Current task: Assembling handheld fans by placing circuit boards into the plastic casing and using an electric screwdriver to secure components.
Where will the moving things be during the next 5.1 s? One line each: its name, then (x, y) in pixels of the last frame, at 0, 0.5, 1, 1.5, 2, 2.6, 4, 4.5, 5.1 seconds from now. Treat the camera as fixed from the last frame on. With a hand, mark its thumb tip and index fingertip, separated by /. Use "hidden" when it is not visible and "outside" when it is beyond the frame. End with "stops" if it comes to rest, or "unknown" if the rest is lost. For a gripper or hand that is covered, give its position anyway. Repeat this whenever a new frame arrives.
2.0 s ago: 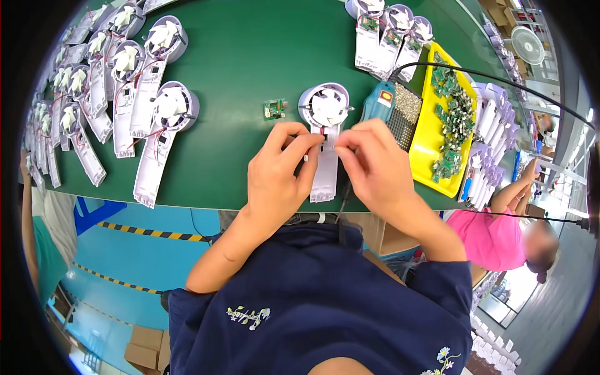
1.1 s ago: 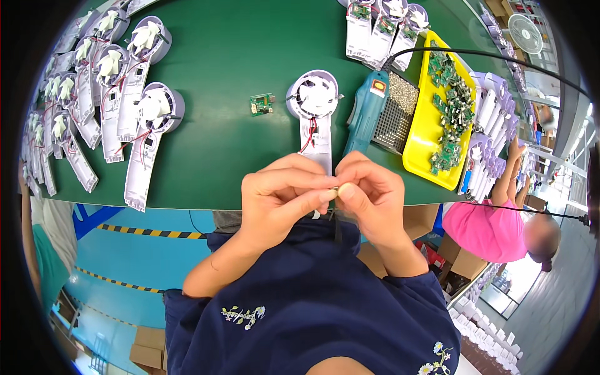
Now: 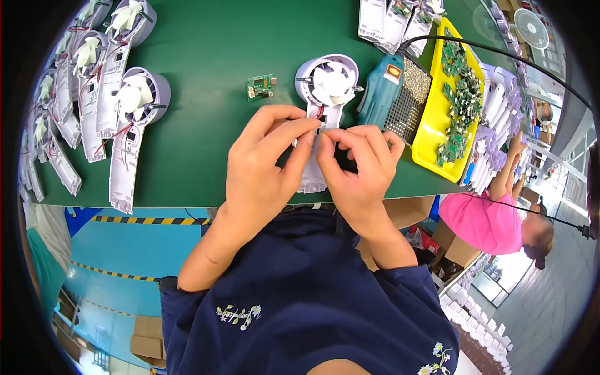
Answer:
lavender handheld fan casing with wires: (322, 109) (324, 111) (325, 110) (324, 108) (326, 108) (311, 103) (326, 106) stops
tiny switch button piece: (320, 131) hidden hidden hidden hidden hidden (351, 133) (331, 120) hidden
left hand: (305, 135)/(312, 122) (306, 135)/(314, 122) (307, 131)/(314, 119) (306, 130)/(313, 118) (301, 132)/(307, 119) (286, 130)/(290, 119) (311, 130)/(316, 118) (315, 128)/(317, 118) (316, 127)/(319, 117)
right hand: (323, 140)/(331, 138) (329, 148)/(335, 140) (320, 141)/(330, 132) (329, 148)/(324, 136) (326, 158)/(324, 143) (315, 155)/(317, 139) (354, 145)/(344, 126) (347, 134)/(339, 121) (347, 127)/(331, 102)

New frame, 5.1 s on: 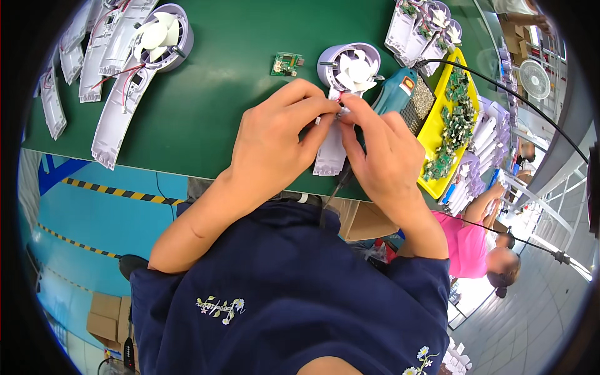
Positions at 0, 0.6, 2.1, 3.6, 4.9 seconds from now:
lavender handheld fan casing with wires: (341, 97) (343, 94) (344, 99) (343, 119) (332, 95)
small green circuit board: (286, 65) (286, 65) (286, 65) (288, 64) (347, 107)
left hand: (326, 117)/(332, 107) (329, 115)/(335, 105) (328, 116)/(331, 104) (329, 117)/(334, 106) (321, 84)/(318, 76)
right hand: (353, 124)/(348, 95) (349, 121)/(348, 91) (359, 115)/(362, 99) (297, 66)/(294, 43) (342, 127)/(355, 103)

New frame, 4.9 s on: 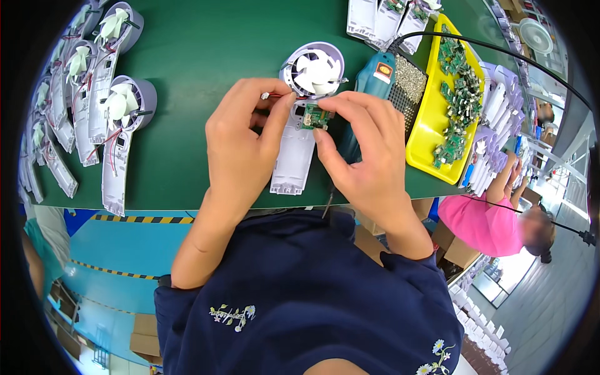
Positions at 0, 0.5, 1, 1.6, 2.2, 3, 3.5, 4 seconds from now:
small green circuit board: (317, 116) (308, 117) (306, 120) (304, 120) (301, 122) (303, 124) (308, 118) (301, 113)
teal electric screwdriver: (373, 86) (373, 86) (373, 86) (373, 86) (373, 86) (373, 86) (373, 86) (359, 121)
left hand: (289, 96)/(285, 89) (288, 98)/(282, 94) (291, 104)/(283, 98) (287, 110)/(284, 103) (286, 111)/(282, 105) (286, 117)/(291, 102) (292, 126)/(300, 101) (287, 121)/(295, 99)
right hand: (324, 134)/(328, 108) (315, 132)/(319, 106) (314, 134)/(317, 108) (311, 138)/(315, 109) (308, 141)/(313, 112) (307, 141)/(316, 114) (371, 113)/(403, 88) (349, 106)/(397, 79)

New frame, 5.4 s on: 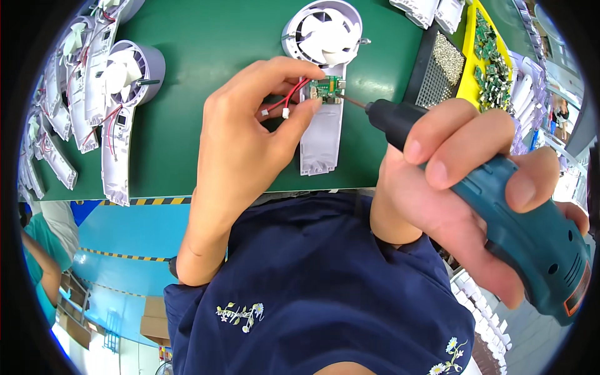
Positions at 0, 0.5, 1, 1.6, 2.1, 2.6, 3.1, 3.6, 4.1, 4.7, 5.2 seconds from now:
lavender handheld fan casing with wires: (323, 79) (321, 81) (324, 78) (401, 103) (389, 110) (348, 81) (349, 83) (350, 81) (351, 82) (362, 79) (377, 88)
small green circuit board: (326, 90) (326, 90) (329, 86) (364, 114) (352, 116) (325, 89) (333, 91) (335, 90) (335, 90) (339, 86) (331, 89)
teal electric screwdriver: (497, 202) (490, 194) (513, 226) (413, 108) (399, 111) (535, 178) (525, 219) (522, 205) (533, 235) (530, 218) (514, 173)
left hand: (308, 102)/(312, 73) (312, 103)/(317, 73) (316, 99)/(317, 74) (346, 126)/(354, 91) (339, 132)/(353, 95) (323, 107)/(328, 77) (325, 107)/(328, 74) (326, 107)/(331, 73) (326, 106)/(330, 75) (334, 109)/(332, 78) (318, 105)/(335, 74)
right hand: (449, 320)/(543, 227) (303, 205)/(292, 137) (527, 295)/(591, 213) (369, 132)/(389, 79) (358, 131)/(371, 82) (524, 227)/(542, 126) (513, 225)/(495, 169) (474, 251)/(545, 163) (452, 234)/(558, 189) (506, 265)/(558, 188) (529, 207)/(542, 157)

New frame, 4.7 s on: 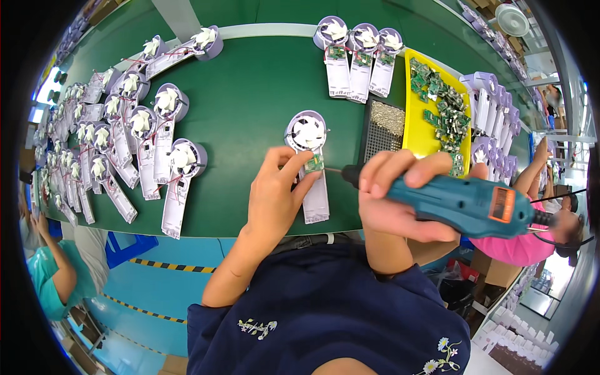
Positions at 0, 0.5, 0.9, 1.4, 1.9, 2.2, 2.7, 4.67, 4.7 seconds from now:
small green circuit board: (314, 163) (309, 166) (340, 136) (343, 133) stops
small green circuit board: hidden hidden hidden hidden (414, 92) (411, 118) (422, 144) (395, 171) (393, 172)
teal electric screwdriver: (445, 200) (460, 180) (470, 176) (443, 141) (419, 135) (412, 127) (426, 133) stops
left hand: (314, 179)/(307, 158) (302, 178)/(308, 156) (329, 149)/(339, 128) (410, 123)/(417, 108) (400, 96)/(408, 85) (394, 123)/(403, 111) (410, 142)/(417, 132) (384, 177)/(393, 157) (381, 177)/(390, 157)
right hand: (451, 248)/(477, 164) (491, 201)/(490, 153) (490, 182)/(482, 159) (439, 133)/(449, 121) (414, 135)/(434, 123) (415, 136)/(428, 125) (419, 153)/(412, 142) (394, 180)/(407, 168) (391, 181)/(404, 169)

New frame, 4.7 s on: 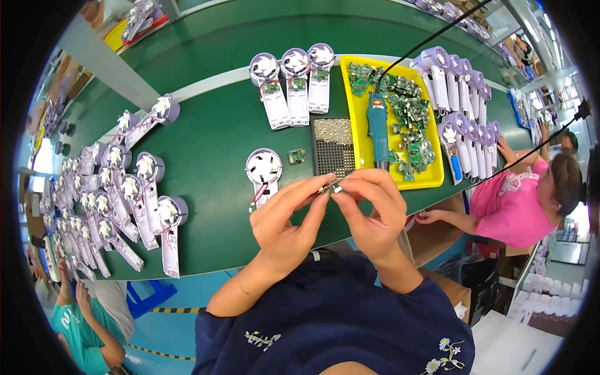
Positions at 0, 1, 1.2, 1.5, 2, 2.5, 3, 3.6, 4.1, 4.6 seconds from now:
small green circuit board: (332, 186) (320, 200) (320, 196) (316, 211) (309, 228) (314, 198) (287, 194) (276, 200) stops
left hand: (323, 193)/(322, 173) (305, 206)/(311, 185) (306, 205)/(309, 183) (301, 211)/(304, 195) (302, 233)/(297, 221) (264, 229)/(242, 188) (268, 197)/(265, 189) (261, 196)/(256, 191) stops
right hand: (335, 194)/(341, 180) (316, 217)/(319, 174) (316, 214)/(320, 174) (313, 225)/(312, 184) (315, 242)/(300, 213) (311, 215)/(308, 190) (288, 207)/(285, 183) (282, 211)/(276, 190) stops

